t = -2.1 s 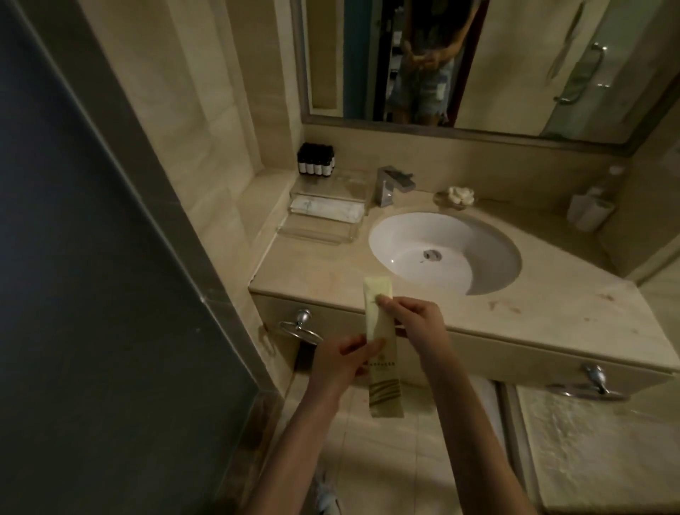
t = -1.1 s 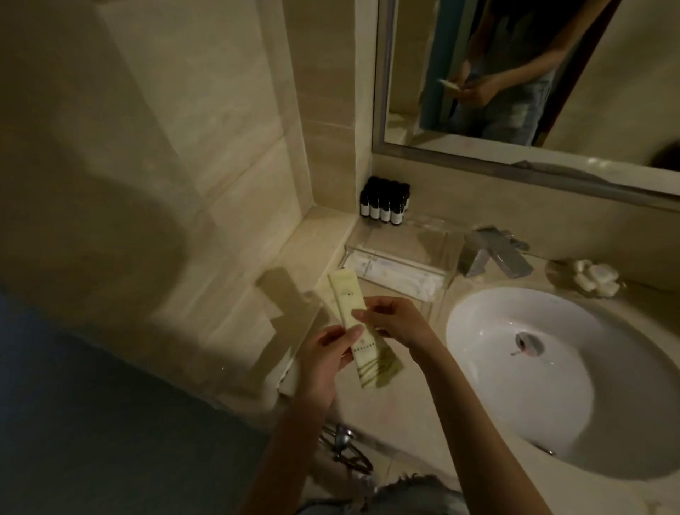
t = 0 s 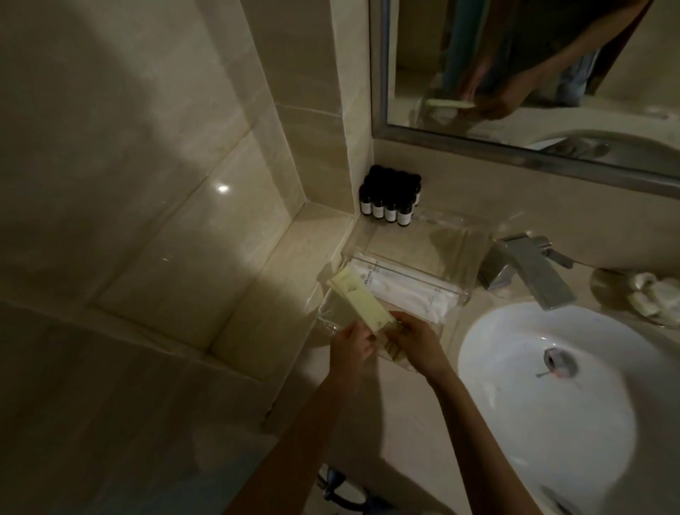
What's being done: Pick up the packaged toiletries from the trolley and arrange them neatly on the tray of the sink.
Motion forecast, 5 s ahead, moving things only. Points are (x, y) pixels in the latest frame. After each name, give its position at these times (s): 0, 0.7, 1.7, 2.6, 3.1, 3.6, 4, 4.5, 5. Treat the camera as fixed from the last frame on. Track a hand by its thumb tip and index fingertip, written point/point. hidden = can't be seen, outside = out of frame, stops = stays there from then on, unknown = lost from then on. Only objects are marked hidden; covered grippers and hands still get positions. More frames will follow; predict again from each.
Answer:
long pale yellow toiletry packet: (368, 308) (373, 328) (375, 335) (373, 334) (373, 319) (373, 320) (373, 318) (368, 335) (373, 332)
left hand: (363, 327)/(374, 325) (367, 328)/(375, 320) (368, 328)/(368, 332) (367, 346)/(365, 328) (352, 342)/(358, 320) (360, 358)/(361, 335) (359, 348)/(359, 333) (353, 354)/(356, 330) (366, 341)/(368, 314)
right hand: (390, 329)/(382, 317) (398, 333)/(384, 321) (393, 341)/(391, 338) (394, 340)/(390, 338) (393, 339)/(394, 326) (397, 337)/(394, 313) (400, 331)/(398, 322) (388, 336)/(384, 337) (395, 329)/(387, 330)

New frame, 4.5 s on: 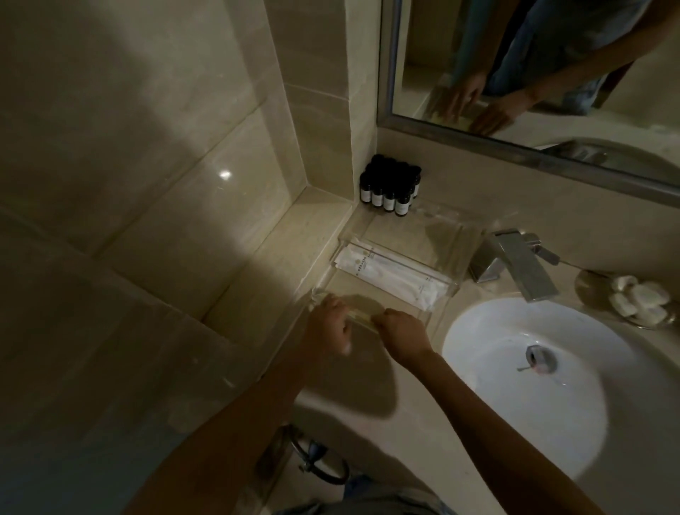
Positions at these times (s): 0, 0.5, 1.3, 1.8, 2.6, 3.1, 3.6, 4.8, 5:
long pale yellow toiletry packet: (358, 317) (363, 315) (369, 305) (369, 305) hidden hidden hidden hidden hidden
left hand: (342, 334)/(347, 312) (356, 323)/(360, 297) (304, 359)/(305, 333) outside unknown
right hand: (377, 319)/(374, 320) (385, 313)/(377, 314) (330, 333)/(323, 329) outside unknown

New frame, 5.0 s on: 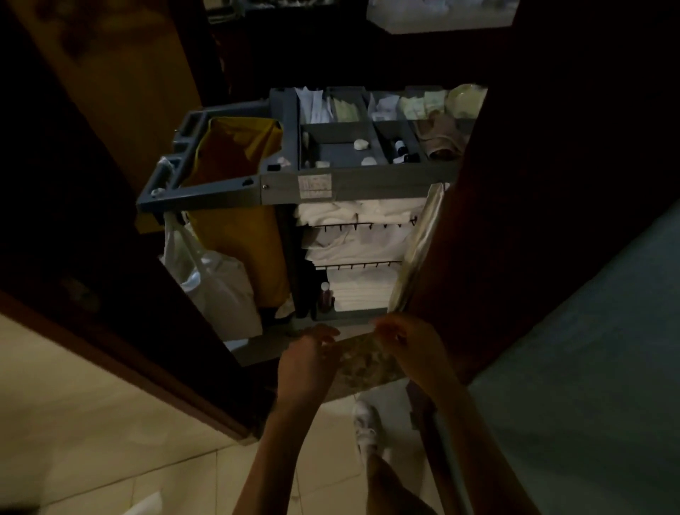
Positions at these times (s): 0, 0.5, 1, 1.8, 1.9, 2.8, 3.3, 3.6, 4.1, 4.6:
long pale yellow toiletry packet: hidden hidden hidden hidden hidden (328, 95) (320, 99) (321, 98) (319, 103) (311, 96)
long pale yellow toiletry packet: hidden hidden hidden hidden hidden hidden hidden hidden (342, 98) (315, 93)
left hand: (338, 347)/(340, 334) (360, 197)/(360, 189) (337, 139)/(337, 134) (329, 107)/(328, 99) (327, 105)/(327, 98) (327, 96)/(328, 97) (320, 101)/(324, 99) (322, 96)/(323, 103) (319, 103)/(322, 99) (313, 97)/(319, 95)
right hand: (377, 328)/(372, 325) (379, 191)/(375, 186) (366, 146)/(364, 143) (357, 115)/(357, 115) (359, 116)/(360, 118) (334, 102)/(334, 91) (352, 103)/(353, 102) (356, 119)/(355, 125) (344, 100)/(346, 96) (321, 105)/(319, 98)

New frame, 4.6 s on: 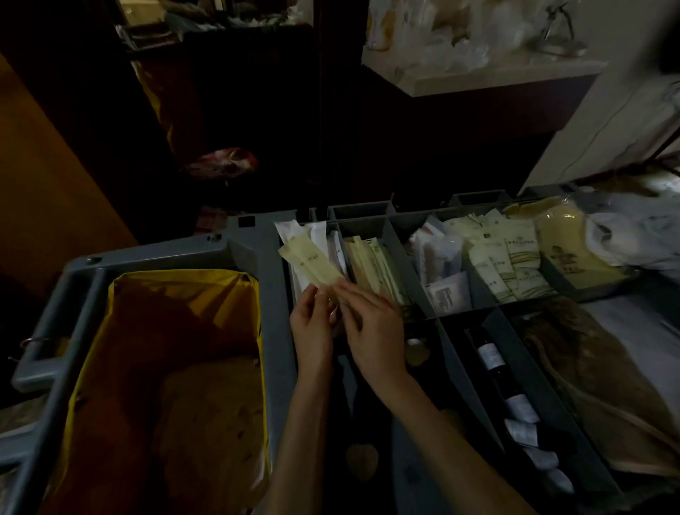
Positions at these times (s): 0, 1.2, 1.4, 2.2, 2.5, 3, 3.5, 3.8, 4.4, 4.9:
long pale yellow toiletry packet: (319, 282) (548, 416) outside hidden hidden hidden hidden hidden hidden hidden
long pale yellow toiletry packet: (326, 276) (558, 411) outside hidden hidden hidden hidden hidden hidden hidden
left hand: (325, 289)/(336, 280) (538, 412)/(555, 402) outside unknown
right hand: (342, 303)/(335, 283) (589, 491)/(638, 461) outside unknown

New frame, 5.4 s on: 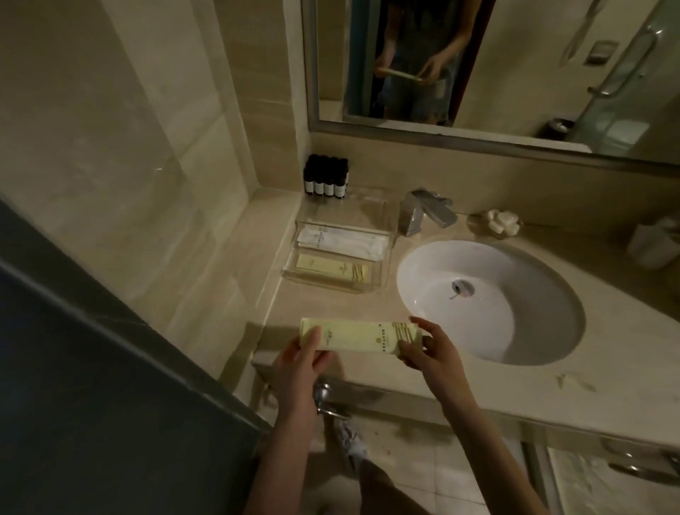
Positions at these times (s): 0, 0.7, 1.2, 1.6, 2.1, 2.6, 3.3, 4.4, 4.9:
long pale yellow toiletry packet: (333, 269) (339, 269) (336, 279) (336, 282) (335, 281) (320, 274) hidden hidden hidden
long pale yellow toiletry packet: (360, 334) (365, 227) (372, 229) (372, 233) (340, 244) (330, 252) (331, 258) (334, 257) (331, 248)
long pale yellow toiletry packet: (360, 338) (365, 226) (372, 227) (372, 231) (341, 243) (331, 251) (332, 257) (334, 256) (331, 247)
left hand: (318, 335)/(318, 335) (334, 245)/(333, 244) (336, 269)/(343, 255) (324, 270)/(334, 265) (334, 274)/(339, 274) (334, 267)/(333, 274) (333, 271)/(330, 263) (331, 265)/(328, 265) (318, 269)/(318, 263)
right hand: (401, 341)/(407, 319) (389, 243)/(384, 244) (394, 245)/(389, 246) (394, 249)/(391, 251) (362, 252)/(360, 252) (353, 268)/(347, 268) (346, 274)/(341, 269) (346, 278)/(345, 266) (346, 269)/(343, 259)

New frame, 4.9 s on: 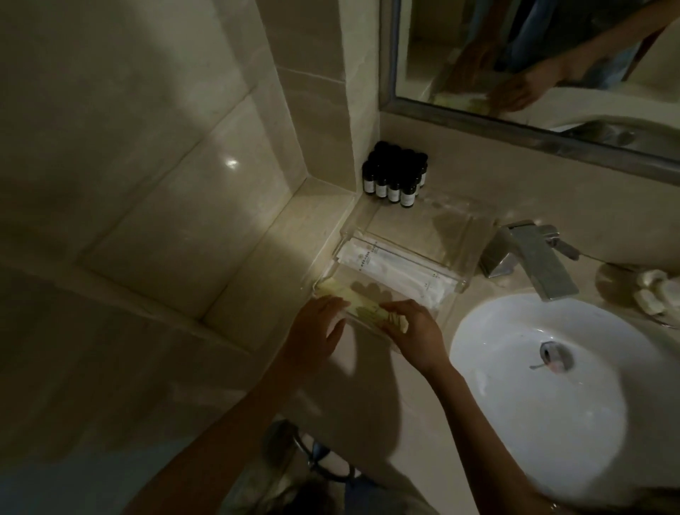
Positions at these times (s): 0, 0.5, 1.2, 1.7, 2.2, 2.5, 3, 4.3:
long pale yellow toiletry packet: (359, 304) (347, 338) hidden hidden hidden hidden hidden hidden
long pale yellow toiletry packet: (360, 303) (349, 336) hidden hidden hidden hidden hidden hidden
left hand: (342, 319)/(347, 305) (246, 449)/(249, 430) outside unknown
right hand: (381, 323)/(382, 306) (286, 417)/(280, 403) outside unknown

